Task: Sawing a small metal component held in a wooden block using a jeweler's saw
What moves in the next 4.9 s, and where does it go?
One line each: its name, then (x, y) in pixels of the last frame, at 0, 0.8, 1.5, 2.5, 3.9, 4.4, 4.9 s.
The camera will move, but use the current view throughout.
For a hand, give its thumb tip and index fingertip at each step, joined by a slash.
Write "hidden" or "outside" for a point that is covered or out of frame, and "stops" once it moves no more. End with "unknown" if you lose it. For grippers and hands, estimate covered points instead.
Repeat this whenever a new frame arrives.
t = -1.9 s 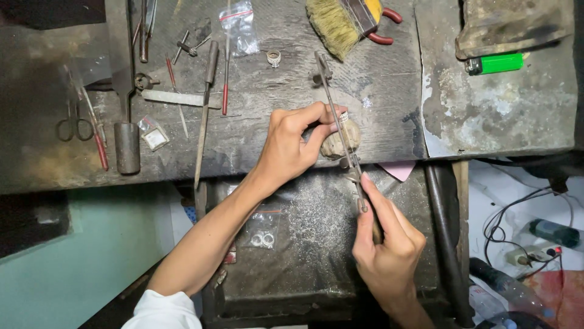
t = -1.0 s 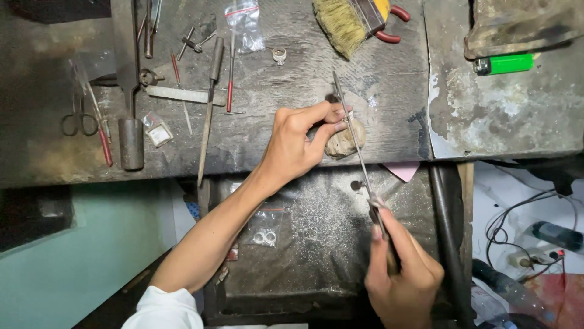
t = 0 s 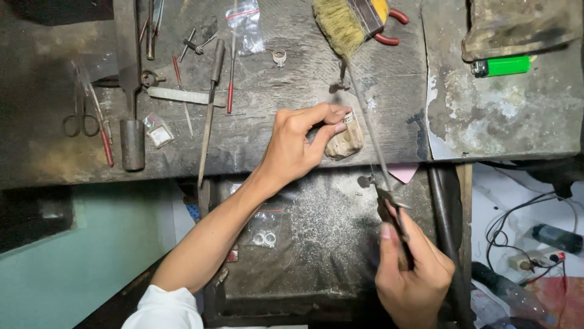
jeweler's saw: (377, 159) (401, 161) (370, 166) (367, 165) (374, 172) (360, 153) (361, 152)
left hand: (341, 125)/(336, 125) (346, 128)/(343, 115) (342, 124)/(337, 124) (334, 122)/(332, 124) (330, 121)/(335, 125) stops
right hand: (387, 228)/(397, 207) (395, 221)/(405, 201) (383, 219)/(388, 200) (383, 215)/(386, 198) (393, 221)/(397, 206) (390, 205)/(383, 181) (392, 208)/(386, 183)

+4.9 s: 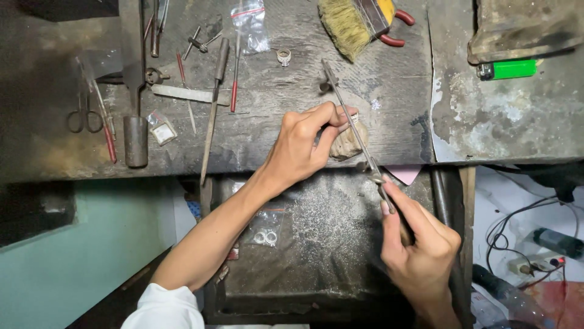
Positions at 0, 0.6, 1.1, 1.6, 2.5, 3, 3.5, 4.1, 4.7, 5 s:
jeweler's saw: (365, 154) (412, 161) (422, 163) (363, 171) (363, 168) (350, 172) (351, 161) (354, 151) (361, 163) (361, 165)
left hand: (335, 122)/(339, 130) (343, 125)/(341, 124) (346, 123)/(350, 115) (344, 124)/(338, 128) (345, 124)/(339, 126) (346, 123)/(334, 128) (342, 123)/(333, 130) (341, 124)/(336, 128) stops
right hand: (394, 210)/(389, 185) (414, 221)/(422, 204) (415, 222)/(425, 205) (374, 227)/(382, 208) (370, 226)/(380, 210) (366, 228)/(368, 204) (367, 220)/(368, 194) (363, 210)/(367, 187) (368, 223)/(377, 202) (370, 224)/(377, 202)

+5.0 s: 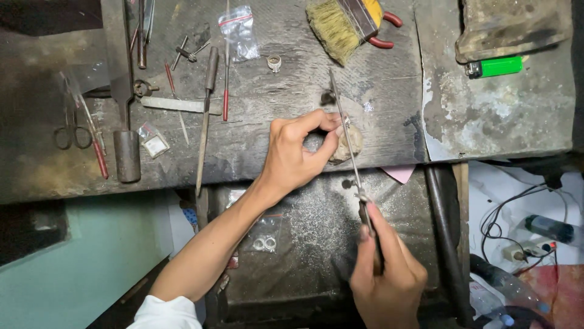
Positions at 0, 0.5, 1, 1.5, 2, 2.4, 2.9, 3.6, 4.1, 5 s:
jeweler's saw: (356, 170) (354, 164) (395, 166) (433, 160) (403, 168) (365, 175) (363, 174) (364, 172) (360, 172) (355, 162)
left hand: (337, 130)/(331, 133) (336, 130)/(331, 133) (339, 130)/(336, 133) (336, 130)/(338, 129) (341, 131)/(342, 121) (340, 133)/(337, 135) (338, 131)/(332, 133) (340, 130)/(330, 131) (332, 130)/(332, 136) (332, 130)/(332, 136)
right hand: (368, 228)/(373, 206) (366, 224)/(371, 200) (389, 235)/(400, 219) (410, 226)/(420, 209) (395, 229)/(407, 213) (377, 228)/(382, 209) (376, 227)/(380, 208) (377, 227)/(383, 211) (374, 225)/(377, 205) (374, 220)/(374, 195)

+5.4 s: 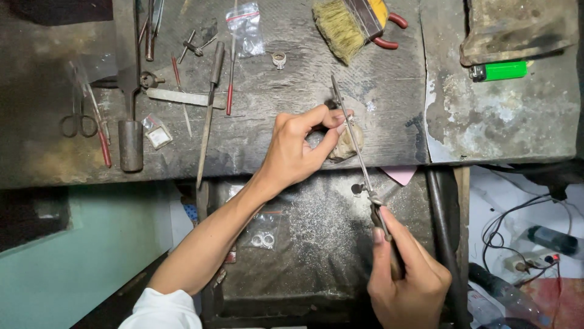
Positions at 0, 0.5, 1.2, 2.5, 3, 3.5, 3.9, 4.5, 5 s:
jeweler's saw: (366, 175) (358, 161) (360, 161) (362, 163) (364, 169) (362, 167) (361, 166) (345, 157) (357, 167)
left hand: (339, 127)/(334, 130) (339, 126)/(332, 132) (340, 127)/(333, 131) (340, 127)/(333, 130) (341, 127)/(332, 129) (339, 128)/(333, 132) (338, 128)/(331, 133) (336, 127)/(348, 116) (338, 126)/(328, 137)
right hand: (380, 230)/(387, 210) (372, 218)/(377, 198) (373, 217)/(381, 198) (372, 219)/(380, 201) (375, 225)/(383, 206) (373, 221)/(379, 203) (374, 220)/(379, 203) (370, 203)/(369, 182) (374, 222)/(378, 199)

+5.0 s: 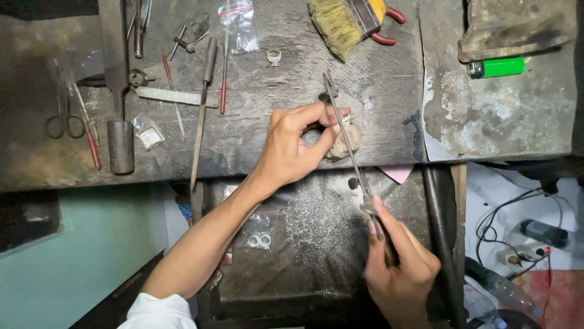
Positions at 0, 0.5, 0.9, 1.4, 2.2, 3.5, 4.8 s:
jeweler's saw: (356, 167) (358, 159) (356, 153) (357, 155) (362, 167) (359, 169) (351, 156)
right hand: (374, 223)/(377, 201) (375, 215)/(380, 193) (375, 211)/(377, 190) (374, 212)/(379, 192) (380, 223)/(383, 203) (377, 222)/(380, 202) (375, 205)/(371, 185)

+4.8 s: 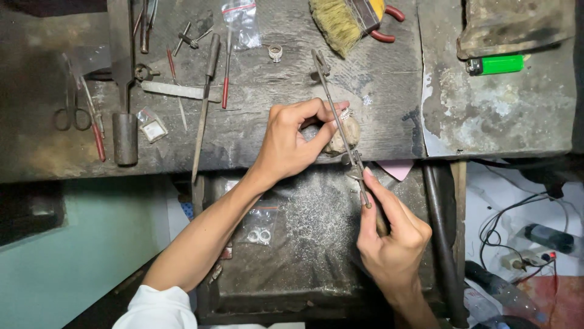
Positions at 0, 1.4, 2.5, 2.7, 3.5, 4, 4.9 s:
jeweler's saw: (349, 148) (361, 163) (361, 158) (360, 158) (359, 159) (348, 163) (351, 146)
left hand: (334, 122)/(326, 132) (335, 118)/(332, 127) (338, 120)/(334, 120) (338, 119)/(332, 124) (336, 117)/(335, 120) (333, 120)/(343, 109) (336, 119)/(329, 131)
right hand: (371, 197)/(368, 176) (377, 217)/(380, 199) (378, 212)/(380, 191) (376, 213)/(380, 192) (373, 211)/(377, 192) (371, 210)/(373, 190) (369, 196)/(368, 175)

